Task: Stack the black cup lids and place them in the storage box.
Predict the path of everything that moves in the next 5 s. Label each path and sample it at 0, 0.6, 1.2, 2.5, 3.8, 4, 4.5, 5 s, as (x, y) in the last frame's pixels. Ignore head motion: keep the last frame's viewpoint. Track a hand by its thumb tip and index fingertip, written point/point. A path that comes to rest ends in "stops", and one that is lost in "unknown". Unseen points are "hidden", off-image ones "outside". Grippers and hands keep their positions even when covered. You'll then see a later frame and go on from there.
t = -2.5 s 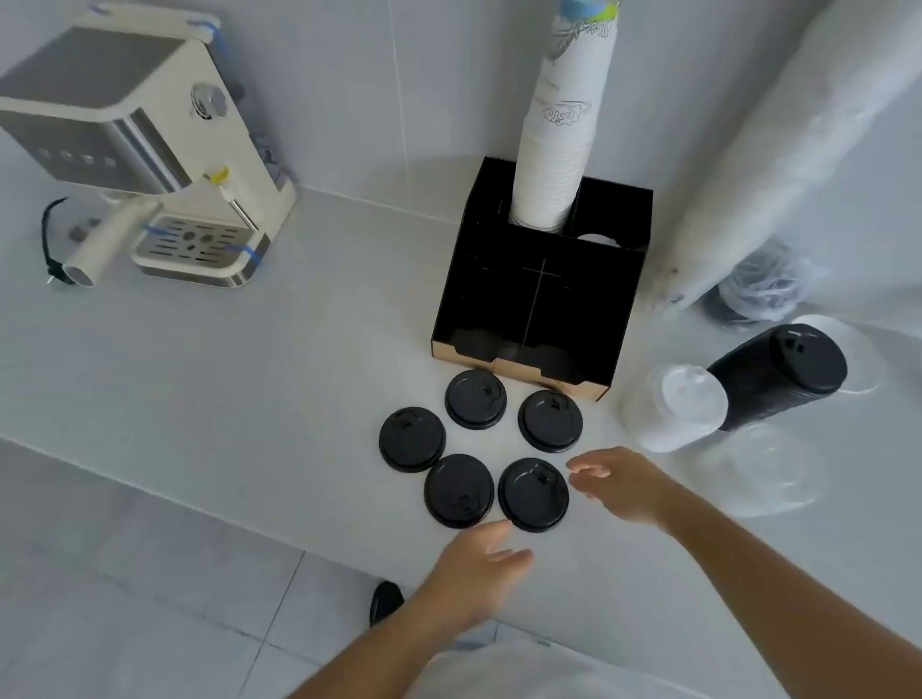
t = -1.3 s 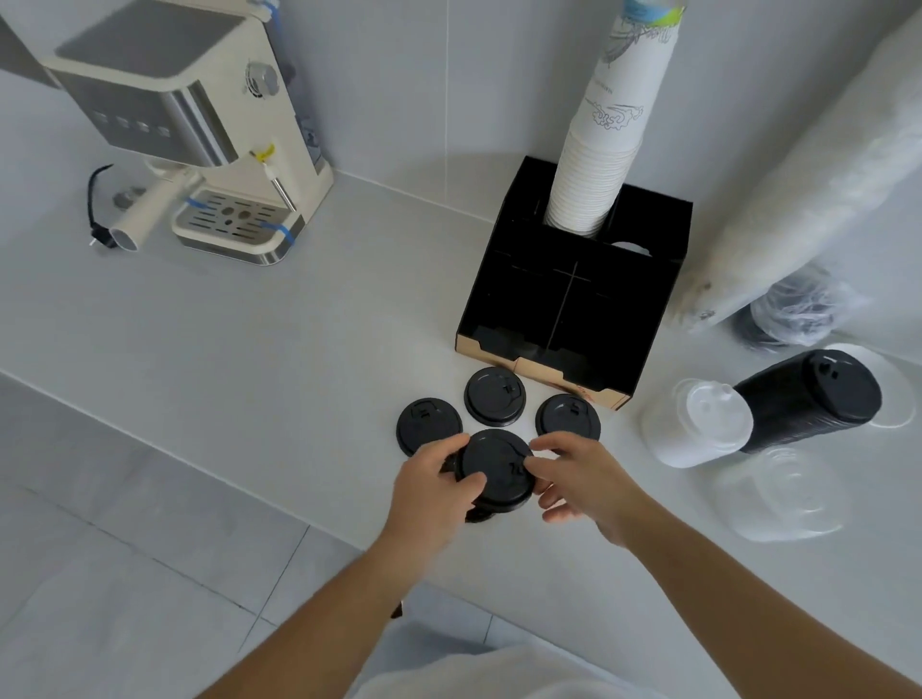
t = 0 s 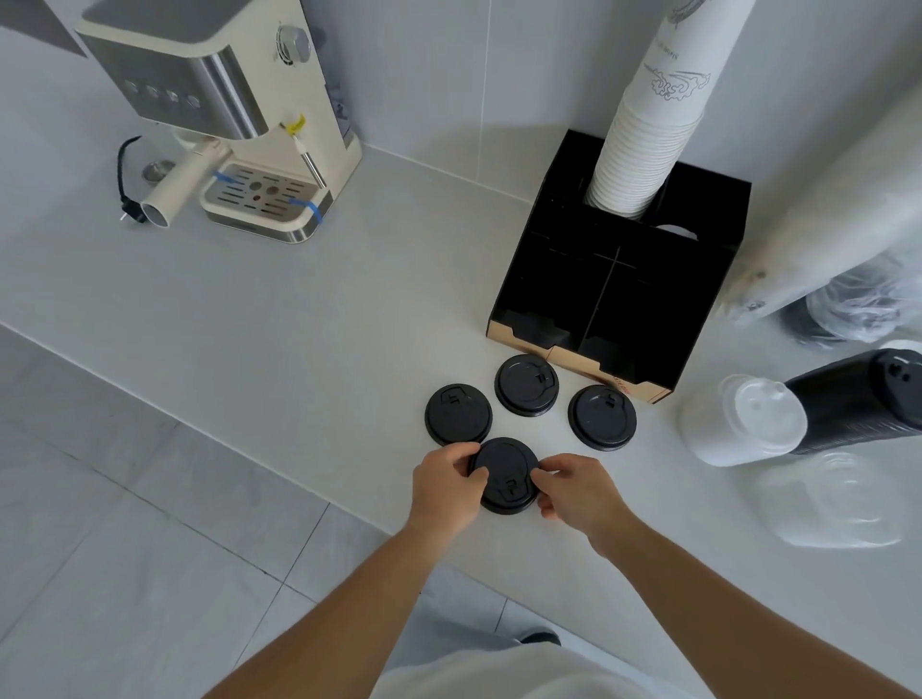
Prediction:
black cup lid: (506, 473) (505, 452) (479, 459) (454, 413) (524, 385) (523, 384) (541, 390) (602, 418)
left hand: (486, 471)/(485, 450) (487, 465)/(474, 433) (460, 442)/(464, 418) (424, 417)/(427, 438) (516, 353)/(523, 345) (516, 352)/(522, 344) (524, 369)/(534, 354) (582, 403)/(578, 392)
right hand: (539, 474)/(532, 478) (530, 446)/(531, 429) (485, 427)/(475, 404) (474, 402)/(480, 389) (537, 398)/(550, 399) (541, 394)/(547, 400) (565, 403)/(567, 403) (633, 429)/(641, 421)

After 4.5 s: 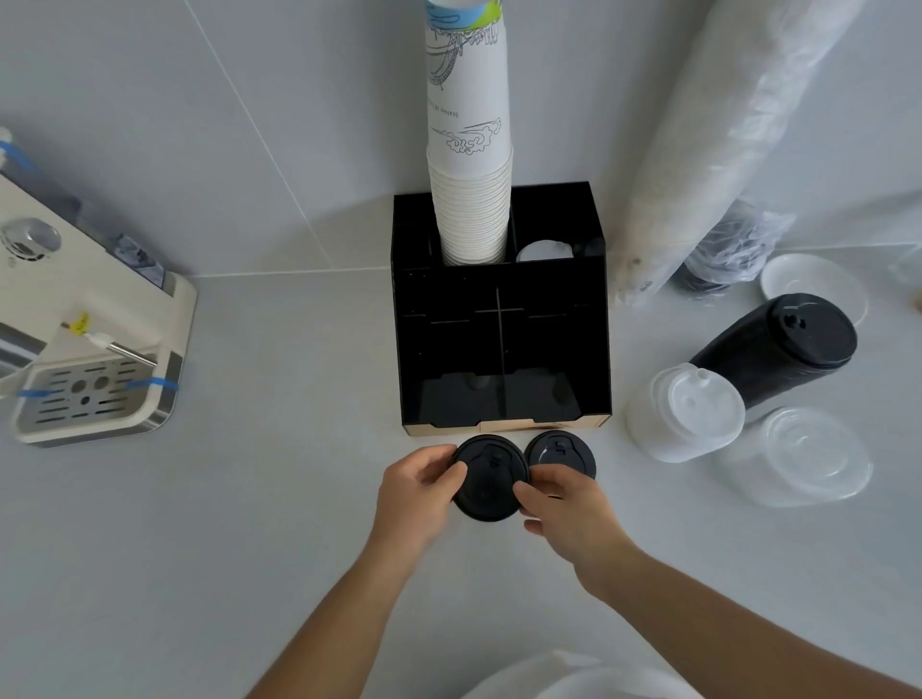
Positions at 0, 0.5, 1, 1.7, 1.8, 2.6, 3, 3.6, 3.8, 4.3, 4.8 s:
black cup lid: (488, 477) (559, 474) (559, 466) (556, 467) (557, 467) (547, 483) (521, 467) (466, 401) (463, 386) (452, 376) (458, 379)
left hand: (460, 468)/(463, 451) (533, 475)/(525, 460) (539, 460)/(534, 452) (535, 446)/(529, 445) (537, 447)/(539, 453) (524, 480)/(521, 474) (486, 468)/(472, 460) (434, 428)/(424, 414) (436, 415)/(430, 389) (395, 368)/(426, 375) (399, 328)/(434, 359)
right hand: (517, 485)/(520, 477) (594, 476)/(597, 460) (592, 464)/(591, 453) (585, 450)/(582, 455) (584, 451)/(581, 457) (572, 468)/(573, 462) (548, 453)/(546, 439) (492, 385)/(492, 370) (487, 370)/(483, 358) (460, 324)/(472, 349) (454, 325)/(466, 351)

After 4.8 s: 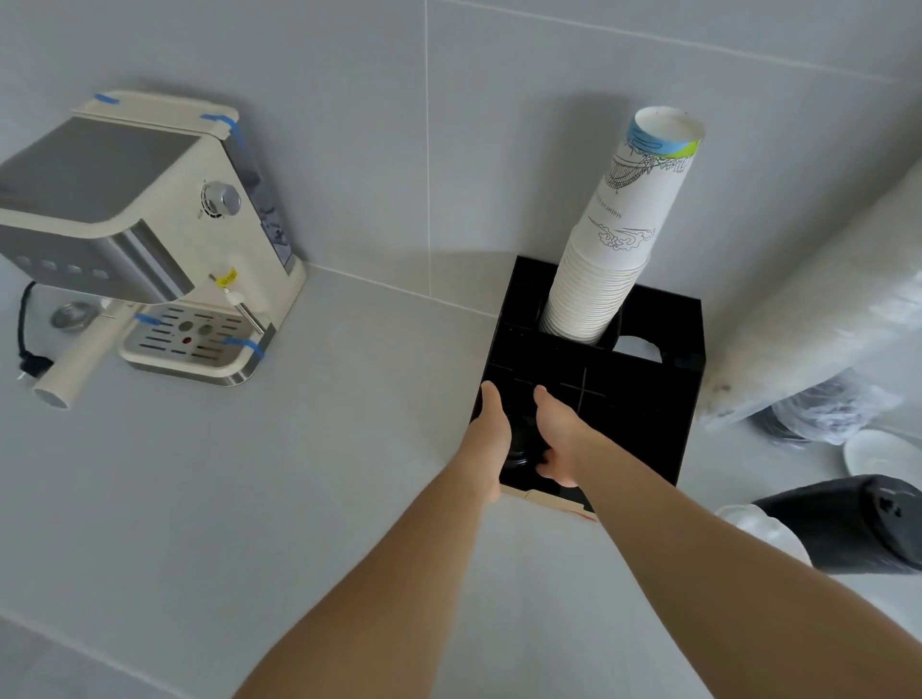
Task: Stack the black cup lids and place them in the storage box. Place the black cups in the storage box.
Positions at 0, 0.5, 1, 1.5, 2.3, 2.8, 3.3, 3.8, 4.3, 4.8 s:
left hand: (492, 377)/(504, 413) (491, 372)/(491, 406) (441, 403)/(477, 417) (544, 481)/(582, 481) (869, 558)/(876, 560) outside/(888, 535) outside outside outside/(909, 519) (872, 473)/(825, 505)
right hand: (537, 388)/(534, 415) (551, 385)/(552, 411) (653, 414)/(603, 426) outside/(854, 536) outside outside outside/(896, 455) outside outside/(915, 502) outside

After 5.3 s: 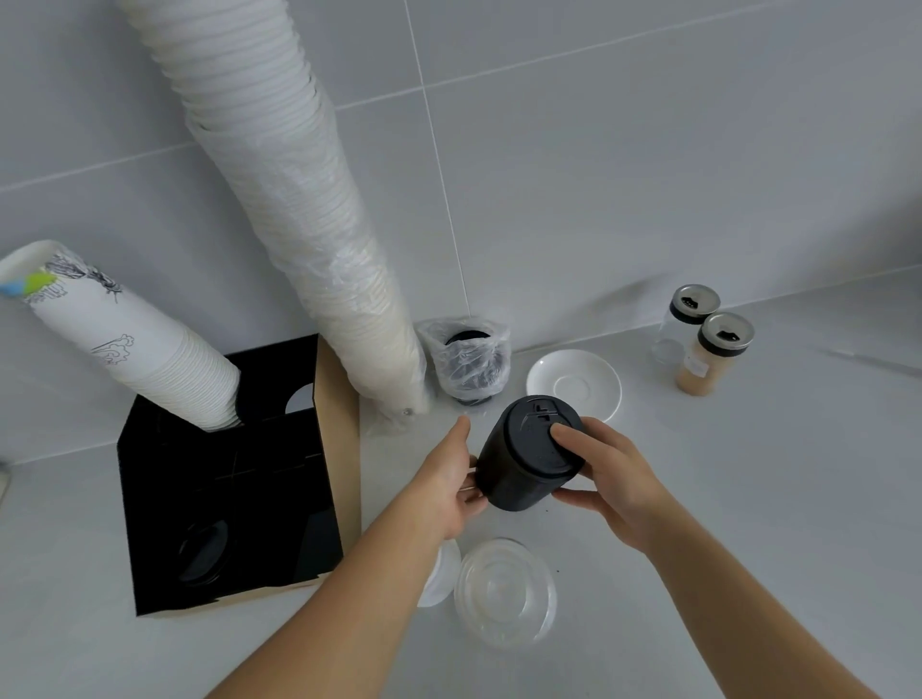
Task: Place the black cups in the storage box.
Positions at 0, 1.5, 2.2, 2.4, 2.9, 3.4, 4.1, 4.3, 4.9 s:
tall black stack of cup lids: (529, 453) (158, 596) (118, 570) (131, 546) (144, 525) (168, 524) (166, 521) (157, 525) (157, 524)
left hand: (470, 416)/(491, 461) (29, 648)/(143, 624) (40, 614)/(110, 591) (62, 592)/(128, 570) (70, 555)/(151, 535) (96, 534)/(168, 518) (104, 531)/(170, 519) (96, 540)/(148, 530) (45, 621)/(97, 593)
right hand: (552, 431)/(543, 425) (117, 584)/(133, 556) (92, 549)/(104, 543) (105, 523)/(109, 523) (119, 505)/(123, 497) (133, 509)/(152, 500) (126, 503)/(167, 488) (129, 503)/(150, 494) (167, 517)/(200, 498)

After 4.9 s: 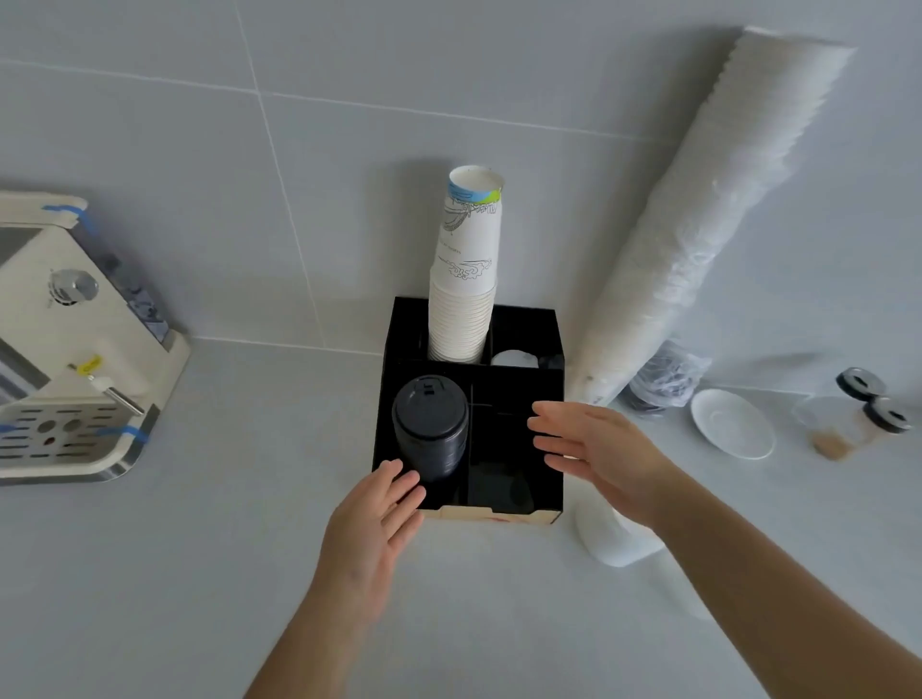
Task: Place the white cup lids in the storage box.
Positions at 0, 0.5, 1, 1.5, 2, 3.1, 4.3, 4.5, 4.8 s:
stack of translucent cup lids: (687, 588) (687, 588) (687, 588) (692, 570) (690, 570) (645, 636) (520, 457) (515, 449) (513, 456)
left hand: (390, 468)/(403, 462) (481, 492)/(503, 494) (648, 562)/(642, 569) (727, 569)/(710, 585) (719, 576)/(712, 579) (660, 644)/(609, 619) (513, 476)/(515, 482) (509, 470)/(513, 469) (506, 461)/(503, 465)
right hand: (543, 411)/(531, 407) (753, 449)/(718, 444) (803, 521)/(781, 511) (726, 548)/(715, 523) (723, 550)/(707, 536) (680, 620)/(659, 602) (517, 433)/(508, 427) (515, 428)/(513, 426) (524, 440)/(516, 421)

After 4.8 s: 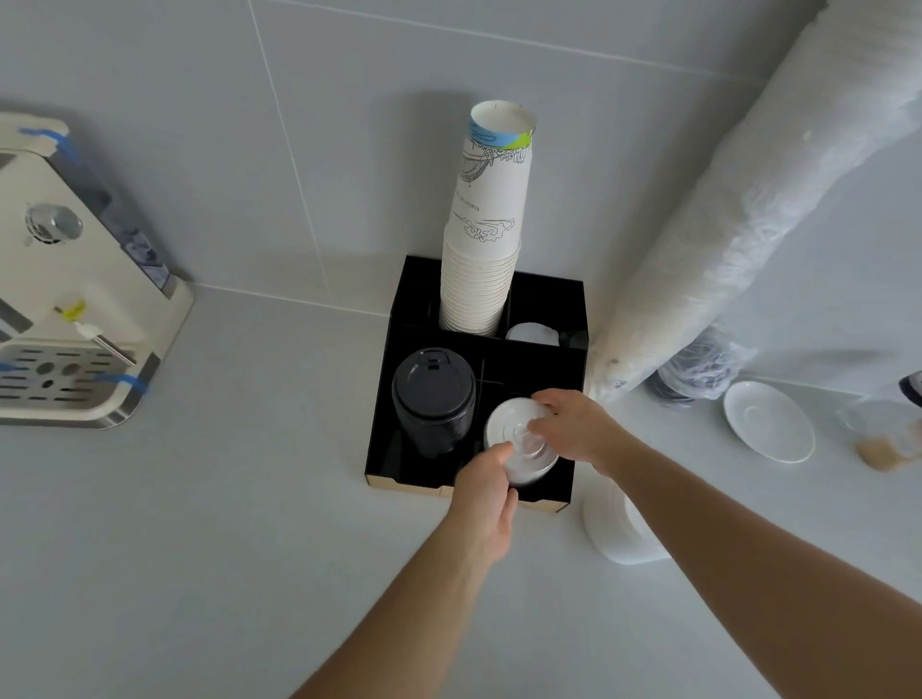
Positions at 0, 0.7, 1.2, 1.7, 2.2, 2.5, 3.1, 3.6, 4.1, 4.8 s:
stack of white cup lids: (624, 522) (624, 522) (624, 522) (635, 516) (635, 514) (642, 516) (641, 443) (584, 301) (558, 279) (549, 304)
left hand: (513, 447)/(510, 449) (517, 454)/(514, 462) (579, 548)/(574, 555) (642, 523)/(640, 535) (642, 521)/(638, 520) (648, 516)/(630, 518) (638, 439)/(608, 431) (609, 285)/(562, 296) (566, 259)/(552, 275) (539, 283)/(529, 294)
right hand: (535, 426)/(528, 402) (613, 410)/(605, 407) (710, 464)/(698, 457) (682, 499)/(673, 491) (678, 512)/(657, 497) (691, 512)/(662, 503) (702, 446)/(668, 438) (622, 284)/(607, 286) (594, 258)/(601, 238) (577, 287)/(572, 274)

